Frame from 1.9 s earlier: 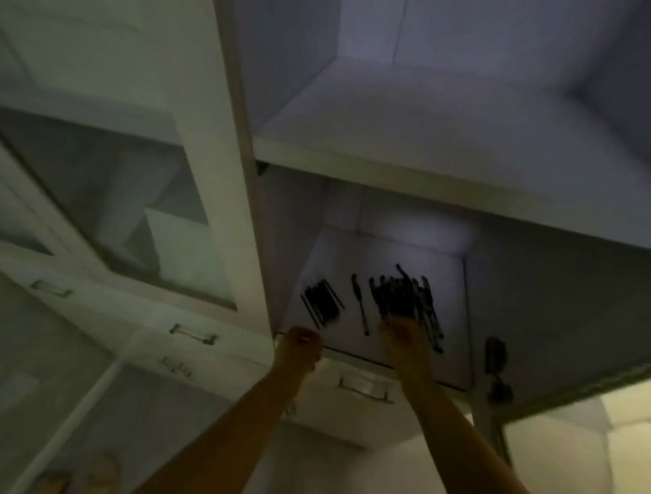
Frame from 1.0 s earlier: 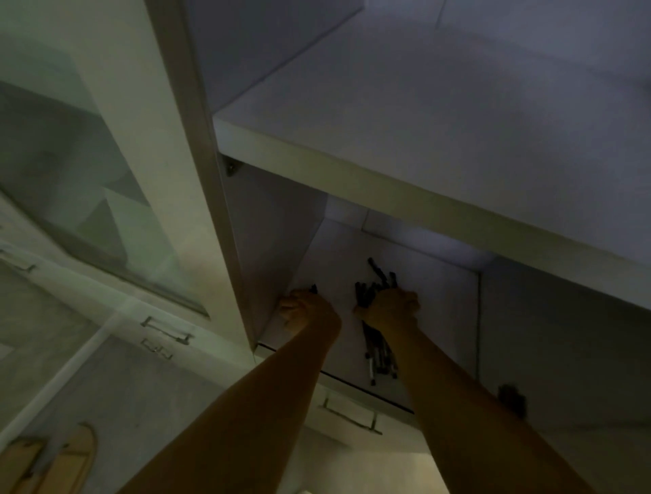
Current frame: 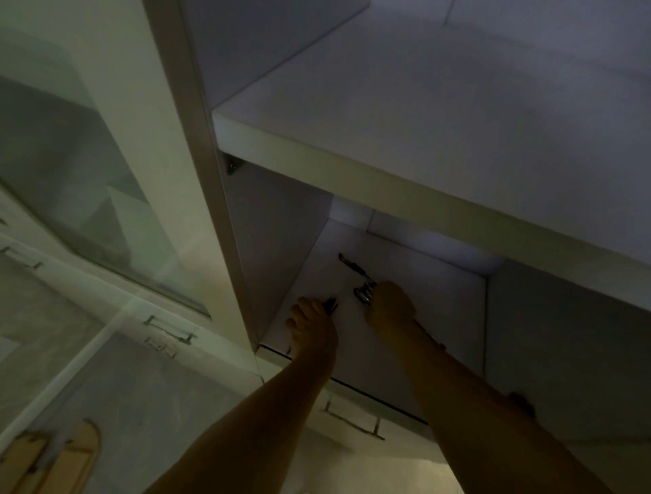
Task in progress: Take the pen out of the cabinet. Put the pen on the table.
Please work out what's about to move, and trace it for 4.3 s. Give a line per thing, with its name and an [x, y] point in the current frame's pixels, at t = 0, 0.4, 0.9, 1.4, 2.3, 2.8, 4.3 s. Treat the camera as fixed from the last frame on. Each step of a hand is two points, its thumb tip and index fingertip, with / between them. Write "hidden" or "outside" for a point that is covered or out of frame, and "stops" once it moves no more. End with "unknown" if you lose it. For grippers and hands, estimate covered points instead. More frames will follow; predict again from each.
bundle of black pens: [384, 304] [387, 304] [382, 315] [358, 372] outside hidden hidden
bundle of black ink refills: [322, 314] [329, 316] [309, 306] [276, 357] outside hidden hidden
left hand: [321, 324]/[305, 303] [323, 318]/[316, 308] [309, 306]/[302, 295] [287, 350]/[286, 354] outside unknown
right hand: [374, 312]/[380, 300] [377, 307]/[384, 291] [361, 312]/[373, 298] [331, 346]/[345, 334] outside outside unknown

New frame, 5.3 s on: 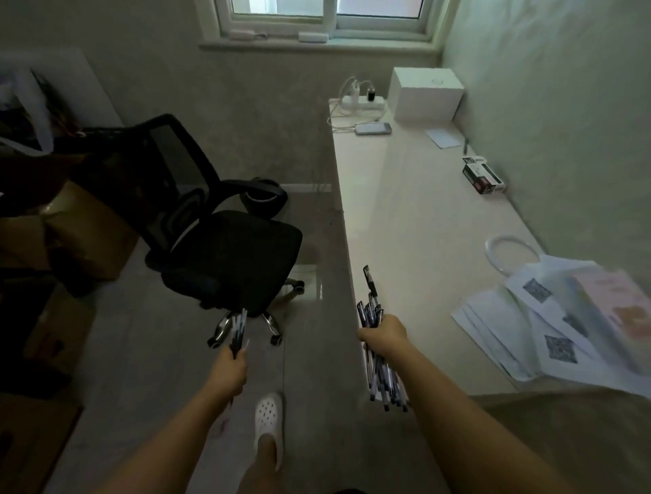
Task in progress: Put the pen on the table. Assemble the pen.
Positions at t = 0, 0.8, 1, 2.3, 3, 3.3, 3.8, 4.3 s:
bundle of black pens: [379, 351] [377, 234] [383, 216] [427, 217] [414, 199] [398, 198] stops
bundle of black ink refills: [237, 341] [304, 196] [320, 187] [419, 187] [411, 182] [392, 177] [394, 170] [389, 166]
left hand: [244, 348]/[244, 348] [305, 202]/[302, 206] [321, 192]/[317, 196] [407, 196]/[412, 194] [424, 200]/[430, 190] [418, 201]/[430, 190] [417, 193]/[428, 183] [409, 197]/[421, 191]
right hand: [359, 333]/[366, 333] [373, 235]/[379, 239] [380, 219]/[386, 222] [423, 214]/[439, 227] [425, 204]/[454, 218] [421, 206]/[440, 219] [420, 202]/[442, 205] [415, 211]/[424, 210]

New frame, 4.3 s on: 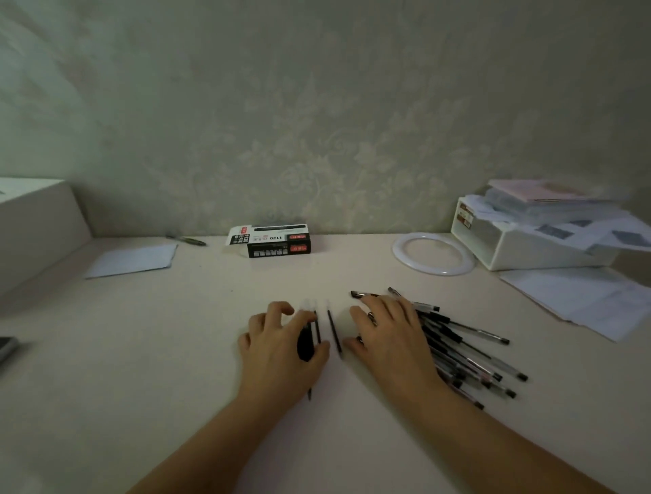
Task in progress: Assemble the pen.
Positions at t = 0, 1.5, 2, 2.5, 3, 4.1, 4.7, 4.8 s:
bundle of black pens: [432, 341] [446, 340] stops
bundle of black ink refills: [307, 344] [279, 347] stops
black gel pen: hidden [365, 302] [331, 303] [346, 317] [319, 300] [344, 320] stops
pen cap with black clip: hidden [375, 247] [347, 295] [366, 311] [356, 326] [361, 344] stops
small silver pen tip cone: hidden hidden hidden hidden [328, 295] [359, 320] stops
left hand: [327, 344]/[315, 316] [379, 264]/[381, 274] [338, 303]/[330, 311] [357, 317]/[354, 319] [325, 297]/[316, 306] [356, 316]/[354, 319] stops
right hand: [353, 346]/[365, 326] [365, 229]/[365, 236] [355, 342]/[367, 317] [349, 308]/[356, 309] [355, 327]/[363, 329] [357, 324]/[354, 318] [358, 317]/[356, 310] [364, 308]/[360, 319]

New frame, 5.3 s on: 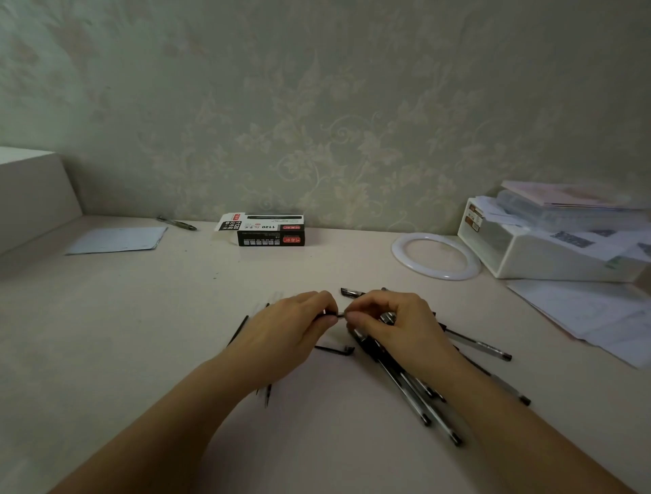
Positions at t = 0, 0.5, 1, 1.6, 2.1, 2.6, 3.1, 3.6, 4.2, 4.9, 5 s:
black gel pen: [325, 314] [318, 313] [313, 317] [324, 315] [330, 311] [327, 316] [302, 312] [289, 319] [288, 314] [306, 299] [313, 303]
small silver pen tip cone: [343, 315] [330, 312] [331, 351] stops
thin ink refill: hidden hidden hidden hidden hidden [457, 281] [439, 309] [440, 310] stops
thin ink refill: hidden hidden hidden hidden hidden hidden hidden hidden [300, 318] [380, 287] [403, 278]
left hand: [336, 314]/[336, 316] [324, 308]/[338, 303] [326, 312]/[340, 305] [342, 310]/[352, 294] [342, 315]/[353, 307] [338, 318]/[345, 313] [313, 305]/[312, 306] [316, 325]/[290, 323] [295, 323]/[282, 321] [333, 288]/[339, 290] [330, 295]/[344, 293]
right hand: [347, 314]/[343, 315] [328, 352]/[319, 357] [336, 325]/[321, 319] [347, 303]/[351, 302] [359, 299]/[353, 296] [449, 286]/[439, 290] [430, 299]/[431, 292] [379, 287]/[374, 286] [367, 312]/[361, 306] [373, 298]/[370, 283] [390, 281]/[384, 272]

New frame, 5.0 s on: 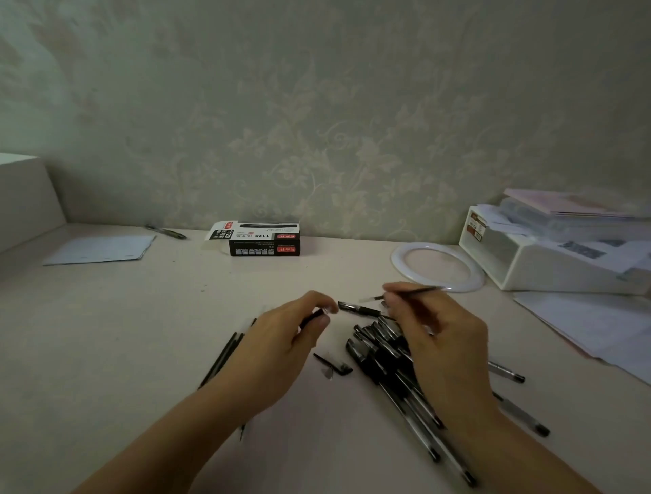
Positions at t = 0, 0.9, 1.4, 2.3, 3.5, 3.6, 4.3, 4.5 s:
black gel pen: [307, 320] [323, 331] [308, 316] [320, 330] [325, 338] [325, 337] [307, 329] [305, 329]
pen cap with black clip: [335, 366] [335, 366] [335, 366] [335, 366] [335, 366] [335, 366] [330, 368] [352, 334]
small silver pen tip cone: [328, 373] [328, 373] [326, 373] [345, 327] [348, 337] [348, 336] [334, 326] [332, 325]
thin ink refill: [407, 292] [386, 308] [334, 303] hidden hidden hidden hidden hidden
left hand: [327, 312]/[341, 309] [344, 328]/[357, 317] [326, 313]/[339, 296] [341, 331]/[356, 326] [346, 340]/[344, 340] [346, 340]/[344, 339] [325, 332]/[321, 334] [324, 328]/[321, 331]
right hand: [392, 296]/[385, 286] [359, 317]/[347, 316] [321, 374]/[317, 360] [364, 317]/[360, 312] [349, 331]/[349, 340] [349, 332]/[349, 339] [335, 358]/[332, 353] [358, 335]/[359, 333]

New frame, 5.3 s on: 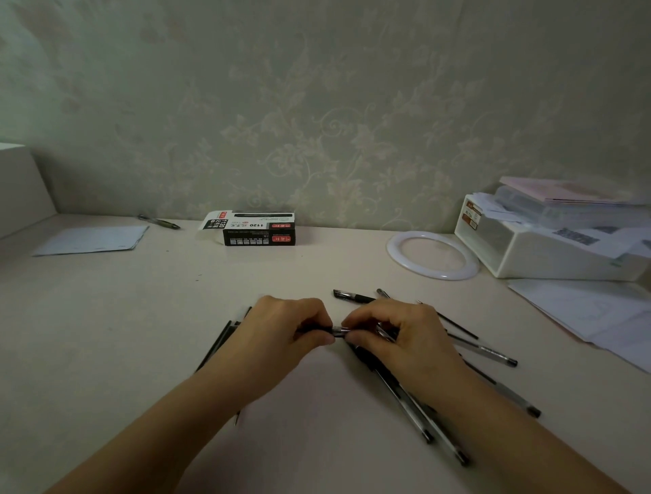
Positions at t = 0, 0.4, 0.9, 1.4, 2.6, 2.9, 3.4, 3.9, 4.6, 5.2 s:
black gel pen: [313, 330] [319, 320] [203, 309] hidden [194, 347] stops
pen cap with black clip: [344, 332] [351, 319] [212, 301] hidden [219, 310] stops
black gel pen: [390, 385] [390, 385] [386, 387] [383, 382] [320, 324] [294, 299] [309, 315] [318, 325] [318, 318] [326, 323]
pen cap with black clip: hidden hidden hidden [341, 322] [348, 314] [360, 289] [335, 351] [340, 352] stops
left hand: [334, 331]/[335, 330] [339, 321]/[341, 319] [209, 305]/[196, 311] [265, 279]/[247, 278] [348, 317]/[309, 346] [326, 297]/[279, 316] [323, 312]/[316, 314] [339, 326]/[336, 323] [338, 321]/[332, 318] [339, 322]/[344, 325]
right hand: [350, 334]/[342, 326] [349, 318]/[344, 304] [335, 341]/[358, 343] [343, 333]/[358, 343] [347, 304]/[334, 321] [368, 290]/[360, 293] [334, 353]/[327, 353] [344, 311]/[344, 321] [343, 309]/[340, 311] [343, 317]/[343, 318]

